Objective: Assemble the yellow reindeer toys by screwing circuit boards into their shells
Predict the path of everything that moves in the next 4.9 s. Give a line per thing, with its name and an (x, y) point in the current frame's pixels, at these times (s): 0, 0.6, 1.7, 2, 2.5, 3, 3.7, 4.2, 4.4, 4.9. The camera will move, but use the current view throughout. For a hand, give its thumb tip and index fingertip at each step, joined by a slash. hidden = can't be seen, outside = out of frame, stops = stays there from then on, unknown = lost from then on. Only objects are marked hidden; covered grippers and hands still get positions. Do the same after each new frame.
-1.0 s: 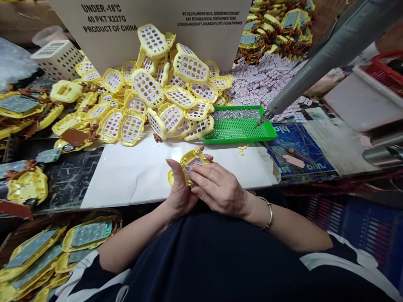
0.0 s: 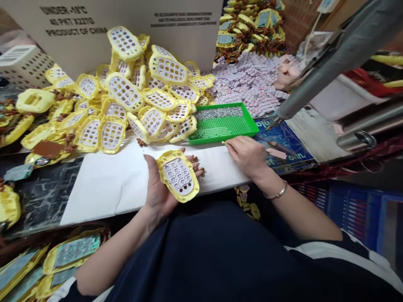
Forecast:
yellow front shell with white perforated panel: (178, 175) (171, 173) (158, 178) (162, 177) (161, 174) (158, 176) (155, 177) stops
yellow antlered back shell with circuit board: (194, 169) (194, 169) (180, 179) (183, 181) (169, 170) (159, 170) (161, 169) (161, 169) (160, 170) (153, 173)
white rubber keypad: (177, 173) (171, 171) (157, 177) (161, 175) (161, 173) hidden hidden hidden hidden hidden
small yellow button piece: (224, 143) (182, 185) (169, 189) (176, 185) hidden hidden hidden hidden hidden hidden
left hand: (145, 150)/(184, 148) (139, 154)/(174, 147) (126, 162)/(159, 156) (128, 161)/(161, 152) (134, 161)/(165, 145) (135, 163)/(161, 149) (133, 165)/(161, 150) (133, 164)/(159, 150) (132, 165)/(158, 152) (134, 164)/(155, 149)
right hand: (226, 145)/(224, 148) (182, 196)/(179, 189) (184, 179)/(177, 158) (188, 182)/(179, 155) (158, 187)/(163, 147) (147, 191)/(154, 151) (148, 192)/(149, 153) (148, 190)/(152, 153) (148, 192)/(149, 155) (151, 196)/(148, 160)

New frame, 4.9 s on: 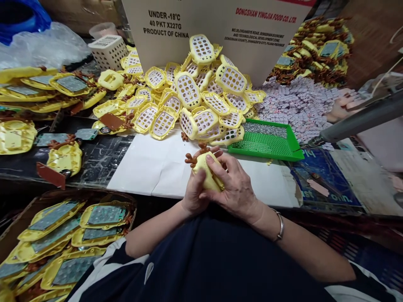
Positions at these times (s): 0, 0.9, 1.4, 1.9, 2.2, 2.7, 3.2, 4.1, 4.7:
yellow front shell with white perforated panel: (208, 174) (227, 202) (229, 207) (231, 208) (227, 205) (228, 202) stops
yellow antlered back shell with circuit board: (208, 171) (227, 200) (229, 205) (231, 205) (227, 203) (228, 199) stops
left hand: (203, 159)/(215, 150) (228, 195)/(232, 185) (228, 194)/(231, 197) (230, 195)/(230, 200) (222, 194)/(221, 195) (229, 196)/(225, 192) (234, 205)/(234, 200) (230, 206)/(231, 196) (233, 203)/(232, 196)
right hand: (201, 192)/(203, 157) (233, 190)/(227, 184) (234, 197)/(231, 190) (234, 197)/(231, 192) (235, 196)/(229, 194) (238, 189)/(229, 187) (229, 198)/(233, 195) (230, 199)/(228, 194) (233, 197)/(232, 194)

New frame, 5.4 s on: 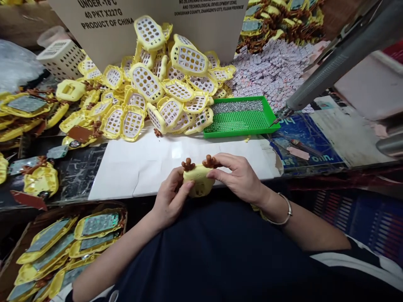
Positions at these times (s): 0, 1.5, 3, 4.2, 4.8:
yellow front shell with white perforated panel: (199, 180) (187, 176) (188, 199) (191, 179) (196, 176)
yellow antlered back shell with circuit board: (199, 180) (187, 178) (188, 199) (191, 178) (196, 173)
left hand: (193, 182)/(194, 171) (179, 180)/(172, 172) (188, 204)/(188, 201) (186, 182)/(187, 175) (192, 162)/(202, 163)
right hand: (204, 172)/(205, 169) (194, 180)/(194, 168) (190, 205)/(189, 198) (212, 177)/(205, 161) (212, 176)/(204, 159)

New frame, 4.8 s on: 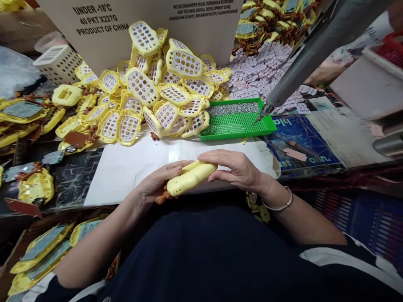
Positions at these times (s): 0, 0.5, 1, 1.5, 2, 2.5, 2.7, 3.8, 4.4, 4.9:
yellow front shell with white perforated panel: (191, 180) (195, 161) (187, 163) (221, 163) (222, 159) (222, 159) (222, 159) (224, 164) stops
yellow antlered back shell with circuit board: (191, 177) (195, 156) (187, 160) (221, 161) (222, 158) (222, 157) (222, 158) (224, 163) stops
gray electric screwdriver: (315, 50) (315, 50) (315, 50) (344, 22) (306, 49) (306, 47) (305, 54) (309, 38) (298, 52) (271, 67)
left hand: (187, 167)/(198, 167) (177, 156)/(191, 153) (192, 152)/(198, 150) (227, 147)/(227, 148) (231, 143)/(225, 146) (231, 145)/(225, 146) (230, 145)/(225, 145) (232, 147)/(230, 148) (236, 148)/(230, 149) (234, 150)/(229, 150)
right hand: (207, 180)/(199, 163) (213, 159)/(208, 149) (205, 184)/(203, 167) (262, 94)/(262, 76) (262, 84)/(253, 87) (267, 75)/(259, 80) (284, 59)/(267, 71) (263, 74)/(267, 84) (257, 81)/(256, 91) (241, 104)/(246, 86)

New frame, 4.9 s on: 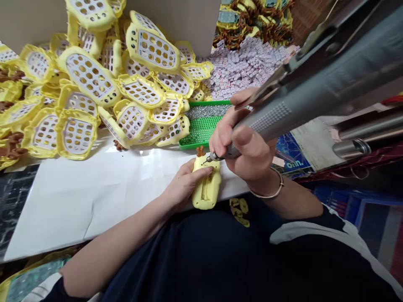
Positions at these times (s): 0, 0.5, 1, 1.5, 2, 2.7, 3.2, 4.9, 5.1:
yellow front shell with white perforated panel: (206, 184) (206, 187) (209, 194) (200, 179) (197, 178) stops
yellow antlered back shell with circuit board: (206, 182) (206, 185) (209, 192) (200, 178) (197, 176) stops
gray electric screwdriver: (309, 96) hidden (310, 45) (290, 60) (348, 75) (285, 54) (286, 56) hidden (330, 41)
left hand: (218, 168)/(212, 164) (217, 166)/(213, 166) (218, 189)/(218, 180) (207, 177)/(204, 165) (204, 178)/(201, 162) (206, 182)/(204, 167) (205, 184)/(204, 169) (204, 181)/(198, 165) (204, 179)/(199, 164)
right hand: (232, 131)/(238, 102) (197, 144)/(204, 138) (248, 77)/(249, 80) (240, 85)/(242, 93) (274, 92)/(271, 97) (237, 85)/(241, 85) (239, 85)/(245, 88) unknown

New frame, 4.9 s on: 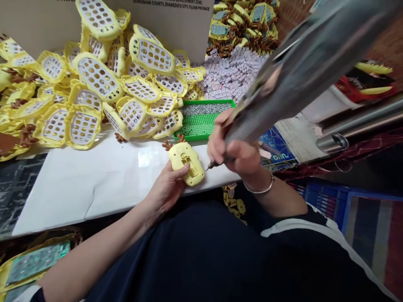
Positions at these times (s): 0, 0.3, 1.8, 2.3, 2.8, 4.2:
yellow front shell with white perforated panel: (186, 164) (187, 163) (183, 164) (182, 164) (168, 167) (174, 181)
yellow antlered back shell with circuit board: (186, 163) (187, 161) (183, 162) (182, 163) (170, 166) (174, 186)
gray electric screwdriver: hidden (280, 46) hidden (248, 119) (246, 60) (246, 60)
left hand: (194, 164)/(190, 152) (194, 162)/(190, 152) (188, 165)/(190, 146) (191, 164)/(190, 150) (163, 179)/(169, 163) (161, 181)/(173, 169)

